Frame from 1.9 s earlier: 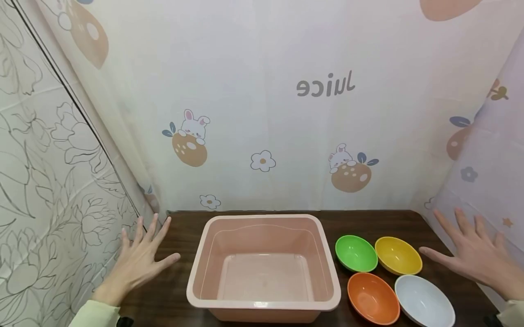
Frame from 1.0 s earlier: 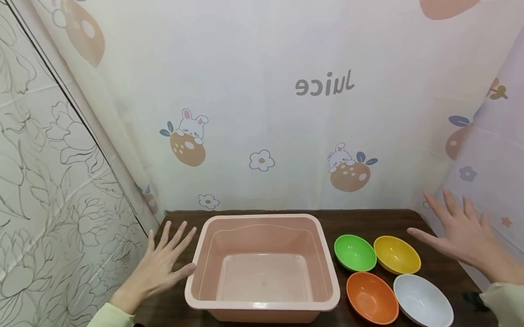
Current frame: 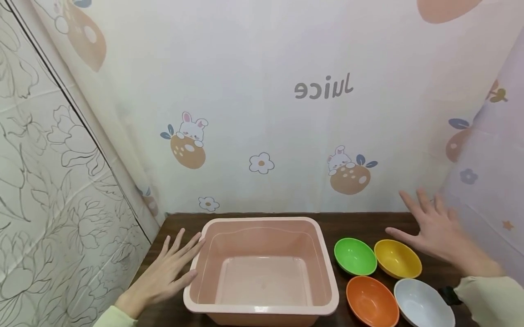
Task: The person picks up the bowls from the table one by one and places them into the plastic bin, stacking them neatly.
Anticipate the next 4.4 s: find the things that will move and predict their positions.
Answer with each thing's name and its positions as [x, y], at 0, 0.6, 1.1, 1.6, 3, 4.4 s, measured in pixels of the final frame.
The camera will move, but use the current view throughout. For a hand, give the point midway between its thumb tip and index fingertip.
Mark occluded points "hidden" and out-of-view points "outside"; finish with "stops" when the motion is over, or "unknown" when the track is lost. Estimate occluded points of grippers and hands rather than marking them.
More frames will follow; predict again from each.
green bowl: [355, 257] [355, 257] [355, 257] [355, 257] [355, 257] [346, 253]
right hand: [404, 210] [384, 221] [363, 228] [349, 237] [343, 256] [342, 258]

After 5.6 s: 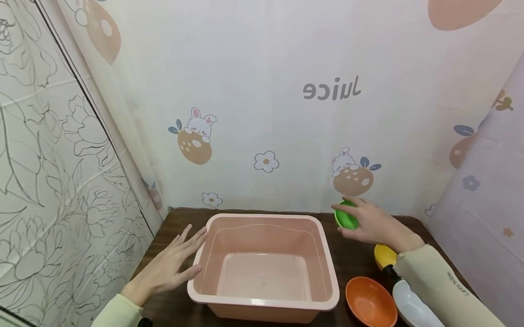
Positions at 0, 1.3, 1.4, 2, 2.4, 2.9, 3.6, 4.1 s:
green bowl: [349, 216] [308, 215] [304, 216] [280, 226] [272, 230] [266, 234] [253, 241] [245, 248]
right hand: [344, 219] [302, 221] [298, 222] [274, 234] [267, 239] [260, 248] [247, 258] [238, 265]

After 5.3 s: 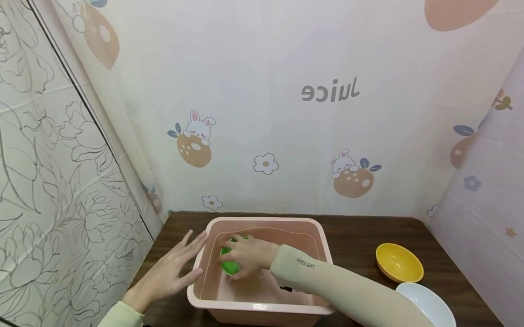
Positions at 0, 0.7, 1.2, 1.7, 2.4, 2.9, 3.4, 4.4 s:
green bowl: [234, 257] [236, 265] [236, 266] [237, 267] [237, 268] [244, 269] stops
right hand: [229, 273] [232, 284] [232, 285] [233, 286] [234, 288] [233, 275] [240, 262] [290, 212]

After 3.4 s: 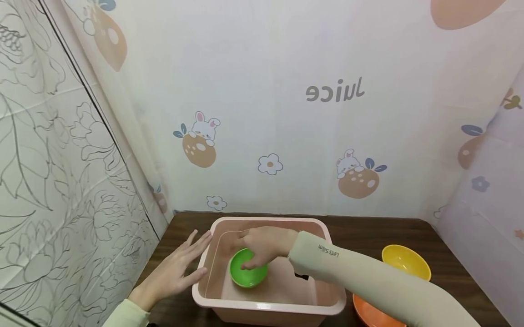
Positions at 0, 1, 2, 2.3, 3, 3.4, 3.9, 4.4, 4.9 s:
right hand: [244, 261] [295, 211] [354, 208] [369, 211] [391, 228] [392, 240] [389, 250] [393, 258] [395, 262]

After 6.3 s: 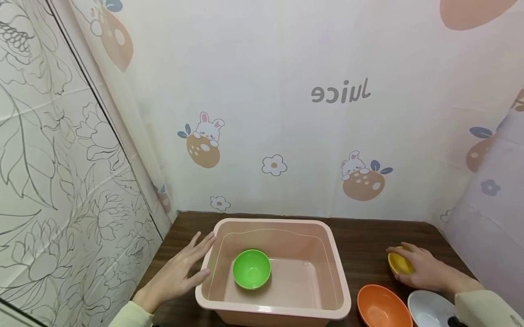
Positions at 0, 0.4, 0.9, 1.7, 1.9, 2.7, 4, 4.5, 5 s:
yellow bowl: [404, 263] [405, 259] [403, 255] [391, 242] [390, 237] [376, 222] [332, 211] [313, 215] [287, 228]
right hand: [403, 265] [403, 261] [401, 257] [386, 247] [386, 243] [371, 227] [328, 219] [308, 223] [284, 238]

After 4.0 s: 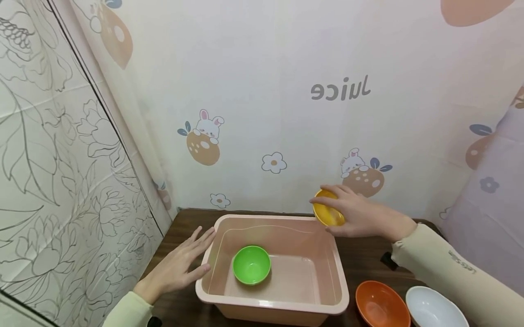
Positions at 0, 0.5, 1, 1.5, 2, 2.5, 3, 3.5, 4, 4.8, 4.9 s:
yellow bowl: [331, 208] [312, 211] [287, 225] [279, 230] [272, 235] [266, 239] [260, 245] [252, 252] [249, 260] stops
right hand: [327, 216] [307, 220] [283, 234] [274, 240] [268, 246] [262, 252] [258, 258] [249, 265] [245, 274] [246, 279] [246, 279]

